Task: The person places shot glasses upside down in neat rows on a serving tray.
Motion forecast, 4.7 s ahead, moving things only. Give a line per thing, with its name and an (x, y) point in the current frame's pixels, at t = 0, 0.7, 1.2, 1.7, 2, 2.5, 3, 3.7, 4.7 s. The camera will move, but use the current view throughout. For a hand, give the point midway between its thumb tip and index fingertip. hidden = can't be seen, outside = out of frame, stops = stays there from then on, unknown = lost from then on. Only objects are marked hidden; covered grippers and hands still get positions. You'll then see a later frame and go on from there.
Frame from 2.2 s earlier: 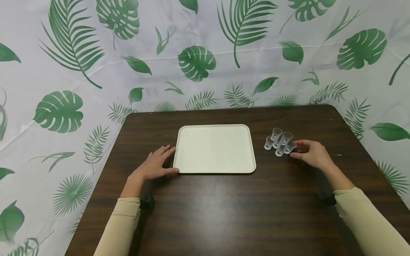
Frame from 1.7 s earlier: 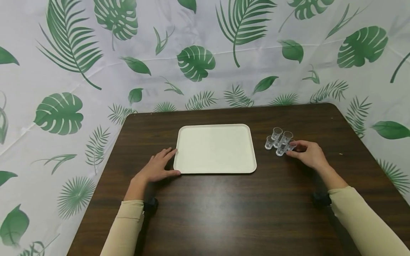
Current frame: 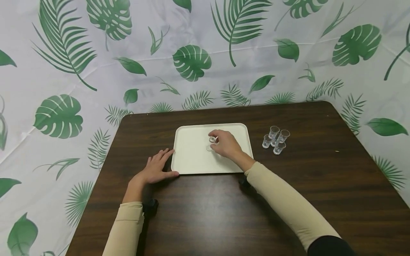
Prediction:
clear shot glass: (211, 143) (182, 145) stops
clear shot glass: (283, 136) (283, 136) (283, 136) (283, 136) (283, 136) (283, 136) (283, 135) (284, 136) (295, 129)
right hand: (212, 139) (182, 142) (180, 142) (188, 138) (205, 134) (280, 116) (289, 135) (283, 138) (294, 130)

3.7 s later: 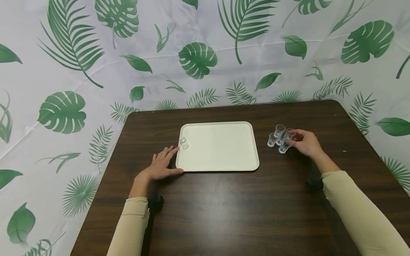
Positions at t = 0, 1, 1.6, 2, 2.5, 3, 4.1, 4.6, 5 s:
clear shot glass: (290, 135) (301, 128) (280, 112) (247, 126) (225, 139) (208, 142) (193, 143) stops
right hand: (289, 137) (300, 129) (283, 113) (250, 124) (226, 134) (209, 139) (193, 139) (196, 138) (208, 133)

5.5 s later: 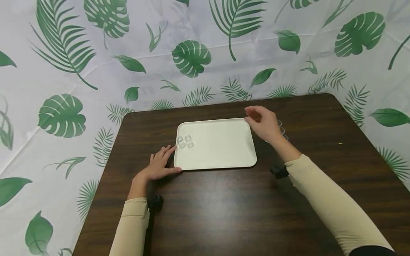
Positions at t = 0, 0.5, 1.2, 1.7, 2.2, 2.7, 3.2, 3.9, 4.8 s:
clear shot glass: (275, 126) (275, 126) (275, 127) (276, 127) (280, 123) (288, 111) (273, 105) (234, 132) (215, 140)
right hand: (247, 114) (286, 118) (277, 125) (277, 127) (282, 124) (289, 112) (275, 103) (233, 130) (215, 139)

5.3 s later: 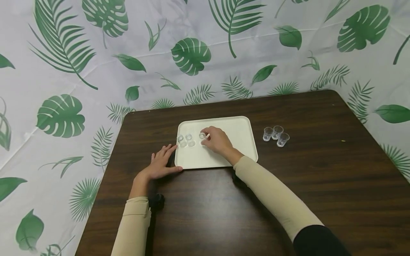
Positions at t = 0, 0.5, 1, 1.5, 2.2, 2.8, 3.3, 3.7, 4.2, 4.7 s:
clear shot glass: (283, 139) (283, 139) (283, 139) (283, 139) (283, 139) (283, 139) (284, 140) (284, 140) (291, 138) (302, 125)
right hand: (203, 137) (201, 136) (200, 137) (209, 132) (264, 115) (290, 134) (282, 142) (282, 142) (289, 140) (302, 128)

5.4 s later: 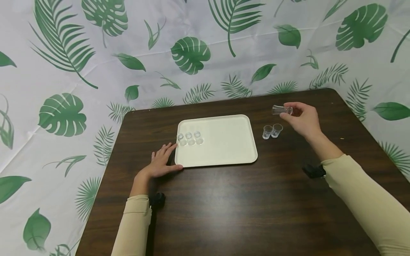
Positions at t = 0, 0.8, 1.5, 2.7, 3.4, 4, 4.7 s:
clear shot glass: (282, 110) (235, 132) (225, 136) (207, 137) stops
right hand: (284, 110) (235, 129) (225, 134) (207, 133) (216, 126) (287, 111) (277, 133)

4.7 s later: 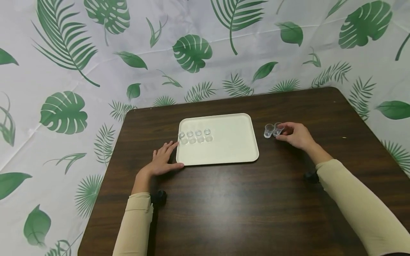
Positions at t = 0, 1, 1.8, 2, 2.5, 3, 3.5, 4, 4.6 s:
clear shot glass: (278, 129) (288, 121) (259, 113) (249, 118) (232, 133) (226, 135) (219, 135) stops
right hand: (279, 132) (288, 123) (263, 113) (250, 118) (233, 131) (227, 133) (219, 132) stops

